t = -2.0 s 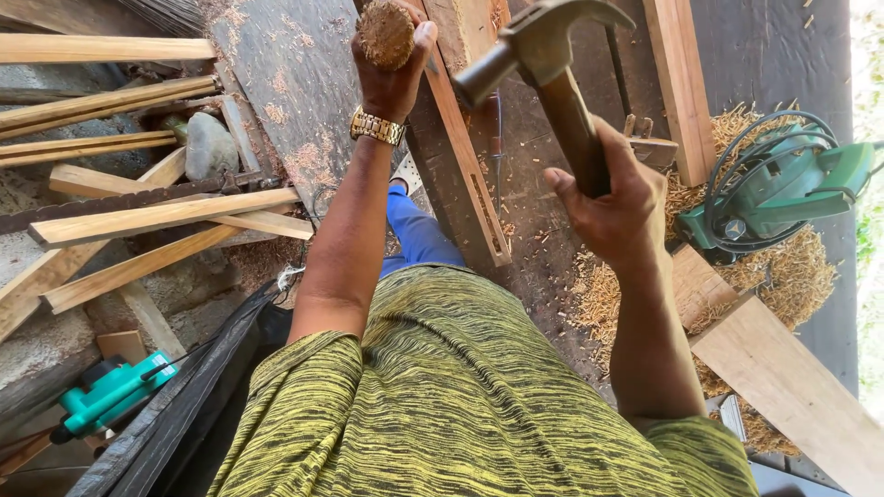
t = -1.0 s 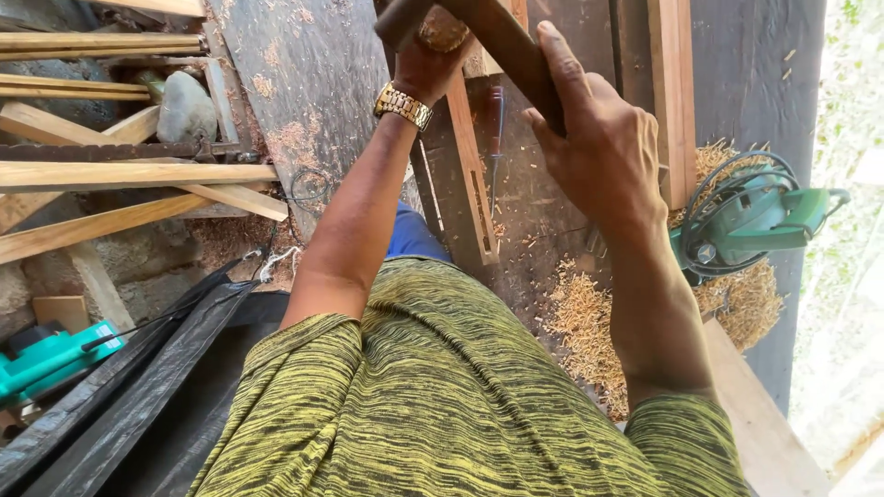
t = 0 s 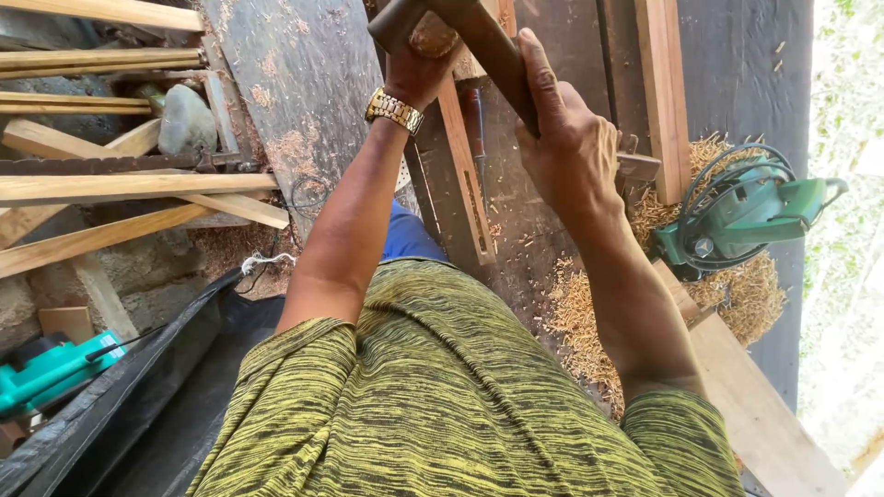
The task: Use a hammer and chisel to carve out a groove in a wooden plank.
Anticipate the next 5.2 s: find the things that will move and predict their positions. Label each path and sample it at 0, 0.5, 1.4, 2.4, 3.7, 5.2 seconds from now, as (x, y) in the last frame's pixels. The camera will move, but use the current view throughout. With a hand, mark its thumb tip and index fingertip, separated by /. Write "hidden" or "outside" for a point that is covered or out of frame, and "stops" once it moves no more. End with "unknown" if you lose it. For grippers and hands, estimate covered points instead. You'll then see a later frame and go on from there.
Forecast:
claw hammer: (486, 39) (527, 50) (531, 61) (496, 62) (517, 58) (500, 69)
left hand: (470, 41)/(447, 8) (457, 28)/outside (451, 31)/(423, 7) (469, 46)/(450, 17) (457, 36)/(438, 11) (470, 58)/(443, 24)
right hand: (525, 121)/(533, 38) (539, 125)/(575, 56) (544, 134)/(583, 60) (530, 123)/(539, 50) (532, 132)/(565, 59) (524, 127)/(545, 73)

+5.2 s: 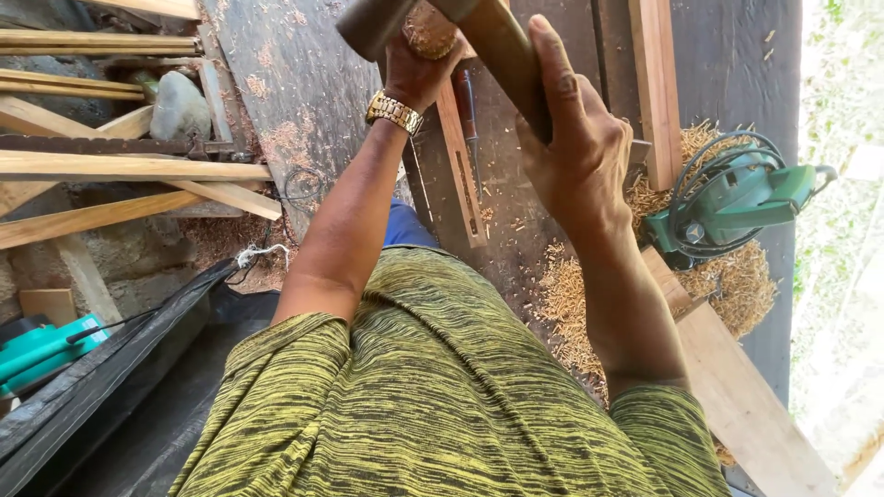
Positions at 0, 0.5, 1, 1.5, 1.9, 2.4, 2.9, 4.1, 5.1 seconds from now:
claw hammer: (500, 41) (490, 57) (498, 58) (505, 49) (470, 61) (474, 61) (496, 67) (480, 77) (514, 75)
wooden-handled chisel: (430, 32) (433, 35) (436, 38) (437, 45) (439, 45) (440, 46) (443, 48) (441, 63) (442, 57)
left hand: (467, 41)/(440, 6) (465, 30)/outside (459, 34)/(437, 13) (465, 44)/(447, 18) (476, 44)/(466, 16) (477, 38)/(457, 11) (465, 50)/(427, 13) (474, 64)/(456, 32) (467, 56)/(424, 22)
right hand: (522, 105)/(547, 42) (510, 131)/(527, 54) (509, 129)/(534, 48) (500, 120)/(551, 50) (513, 132)/(509, 58) (509, 135)/(512, 58) (511, 132)/(530, 63) (501, 131)/(512, 61) (522, 139)/(552, 66)

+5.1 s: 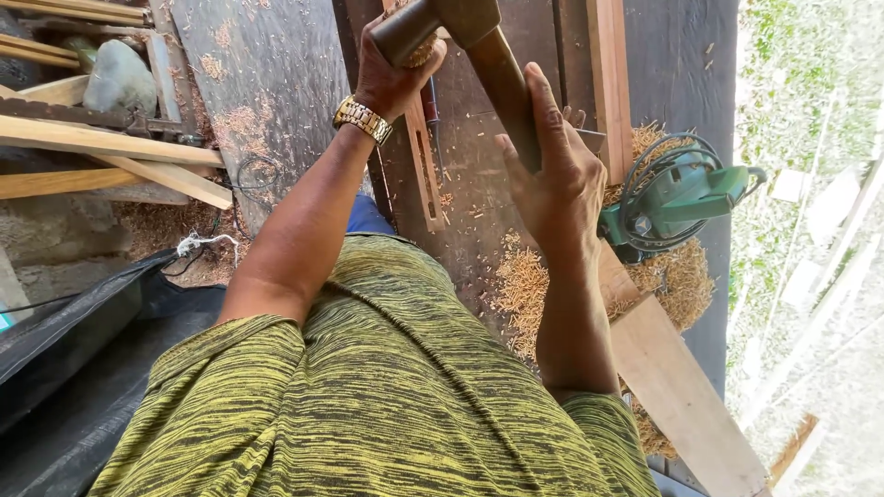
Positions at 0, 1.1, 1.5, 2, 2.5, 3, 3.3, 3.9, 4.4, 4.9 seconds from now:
claw hammer: (499, 76) (479, 83) (488, 78) (497, 88) (498, 119) (483, 110) (470, 100) (484, 101) (494, 98) (518, 120)
wooden-handled chisel: (417, 51) (425, 63) (404, 22) (421, 68) (423, 78) (425, 87) (419, 80) (421, 81) (424, 86) (427, 92)
left hand: (442, 52)/(400, 12) (452, 71)/(441, 36) (440, 53)/(405, 19) (450, 74)/(436, 54) (454, 87)/(433, 47) (456, 86)/(441, 51) (451, 81)/(433, 47) (448, 85)/(420, 43) (454, 91)/(442, 68) (458, 106)/(447, 78)
right hand: (501, 141)/(540, 70) (494, 141)/(513, 75) (492, 147)/(523, 76) (495, 152)/(540, 81) (500, 154)/(534, 100) (504, 152)/(517, 98) (485, 161)/(510, 91) (493, 162)/(525, 93) (496, 159)/(532, 91) (510, 156)/(558, 100)

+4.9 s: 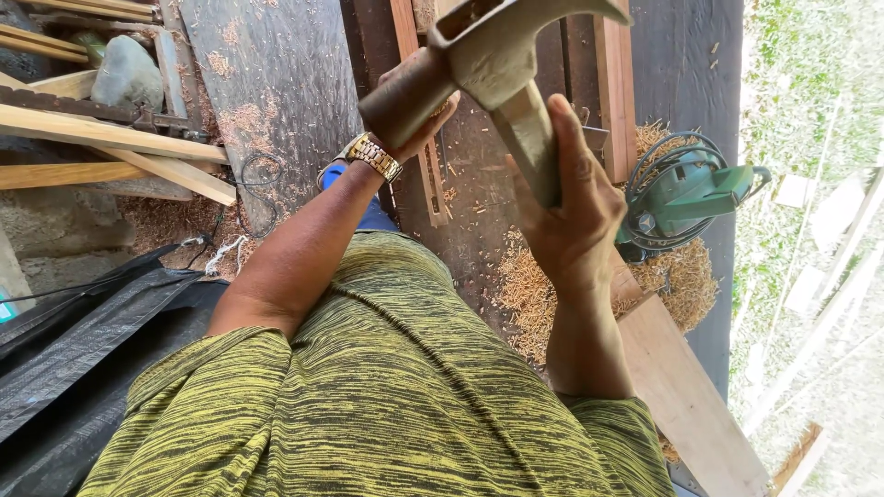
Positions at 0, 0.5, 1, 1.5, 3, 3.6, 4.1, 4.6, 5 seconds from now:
claw hammer: (522, 121) (501, 115) (476, 126) (469, 139) (549, 200) (534, 242) (536, 226) (543, 225) (547, 229)
wooden-handled chisel: (429, 91) (431, 97) (430, 107) (427, 93) (448, 137) (455, 145) (443, 77) outside outside
left hand: (460, 106)/(449, 77) (459, 105)/(447, 76) (461, 106)/(446, 71) (469, 112)/(460, 96) (476, 151)/(462, 129) (476, 156)/(462, 135) (476, 85)/(465, 76) outside outside
right hand: (513, 157)/(563, 102) (506, 173)/(544, 112) (498, 182)/(515, 120) (491, 195)/(504, 140) (510, 234)/(522, 235) (513, 265)/(524, 265) (509, 250)/(517, 262) (514, 254)/(523, 264) (517, 256)/(528, 264)

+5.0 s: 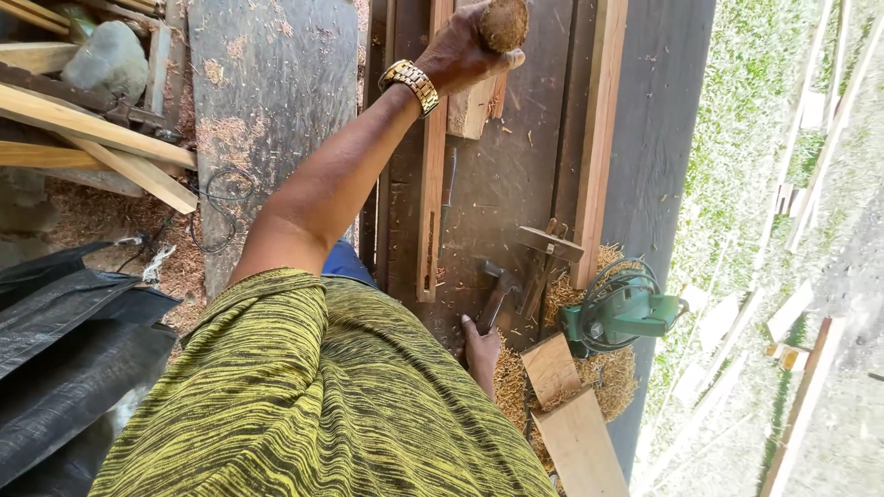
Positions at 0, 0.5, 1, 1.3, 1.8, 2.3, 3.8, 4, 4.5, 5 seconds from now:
claw hammer: (495, 300) (496, 299) (495, 298) (494, 298) (494, 300) (496, 300) (541, 43) (510, 53) (522, 41) (513, 57)
wooden-handled chisel: (503, 25) (498, 27) (499, 21) (497, 21) (497, 24) (494, 21) (490, 9) (480, 23) (483, 15) (477, 21)
left hand: (523, 56)/(510, 33) (519, 55)/(506, 41) (516, 49)/(506, 34) (514, 48)/(506, 24) (512, 51)/(502, 26) (511, 42)/(495, 43) (501, 36)/(486, 39) (500, 45)/(493, 29) (498, 39)/(490, 40) (499, 38)/(491, 21)
right hand: (465, 317)/(471, 328) (464, 317)/(471, 330) (464, 318)/(472, 330) (463, 318)/(471, 330) (465, 319)/(473, 332) (467, 320)/(475, 332) (519, 105)/(559, 66) (506, 123)/(532, 54) (516, 111)/(545, 44) (515, 121)/(533, 55)

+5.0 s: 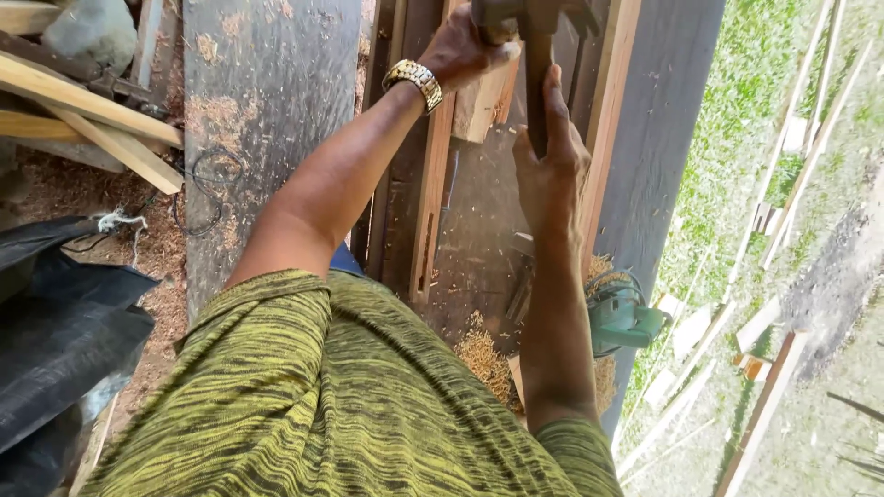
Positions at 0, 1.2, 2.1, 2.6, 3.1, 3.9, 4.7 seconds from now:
claw hammer: (537, 69) (551, 79) (547, 47) (536, 60) (532, 70) (539, 93) (640, 66)
wooden-handled chisel: (495, 30) (477, 21) (502, 17) (494, 28) (490, 33) (482, 34) (493, 37)
left hand: (514, 49)/(508, 32) (507, 41)/(499, 22) (509, 46)/(501, 34) (506, 51)/(499, 39) (506, 52)/(502, 42) (506, 55)/(499, 34) (507, 66)/(498, 52)
right hand: (530, 131)/(559, 68) (526, 147)/(572, 88) (522, 114)/(565, 61) (520, 126)/(556, 68) (516, 132)/(552, 75) (516, 153)/(558, 100) (578, 123)/(671, 82)

